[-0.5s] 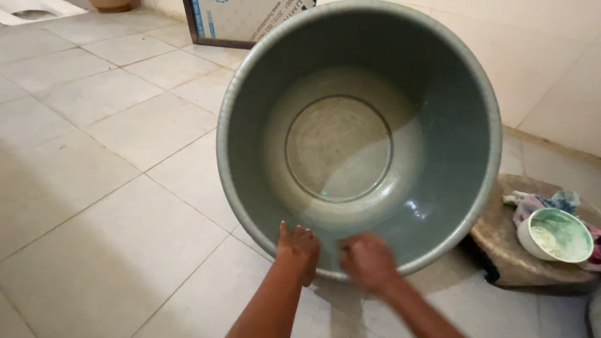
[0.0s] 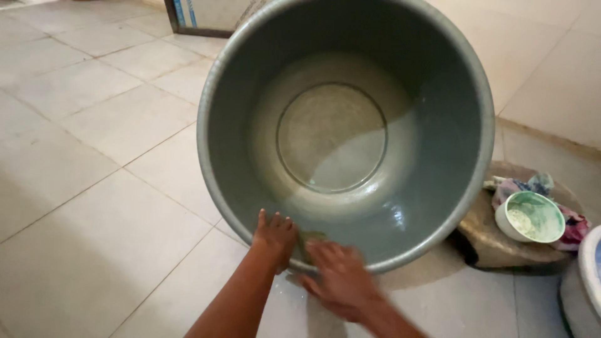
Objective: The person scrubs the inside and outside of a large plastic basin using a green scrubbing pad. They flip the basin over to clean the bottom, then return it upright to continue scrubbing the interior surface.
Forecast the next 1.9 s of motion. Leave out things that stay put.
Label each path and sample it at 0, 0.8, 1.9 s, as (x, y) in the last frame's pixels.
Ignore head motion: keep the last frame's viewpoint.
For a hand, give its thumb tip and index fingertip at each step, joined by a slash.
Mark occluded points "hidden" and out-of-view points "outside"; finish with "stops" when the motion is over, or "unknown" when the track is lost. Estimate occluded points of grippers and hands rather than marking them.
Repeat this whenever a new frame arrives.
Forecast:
green scrubbing pad: (311, 243) (372, 229) hidden
left hand: (285, 262)/(293, 223) (283, 273)/(287, 229) (282, 284)/(288, 226)
right hand: (300, 280)/(309, 245) (388, 257)/(374, 237) (369, 243)/(375, 241)

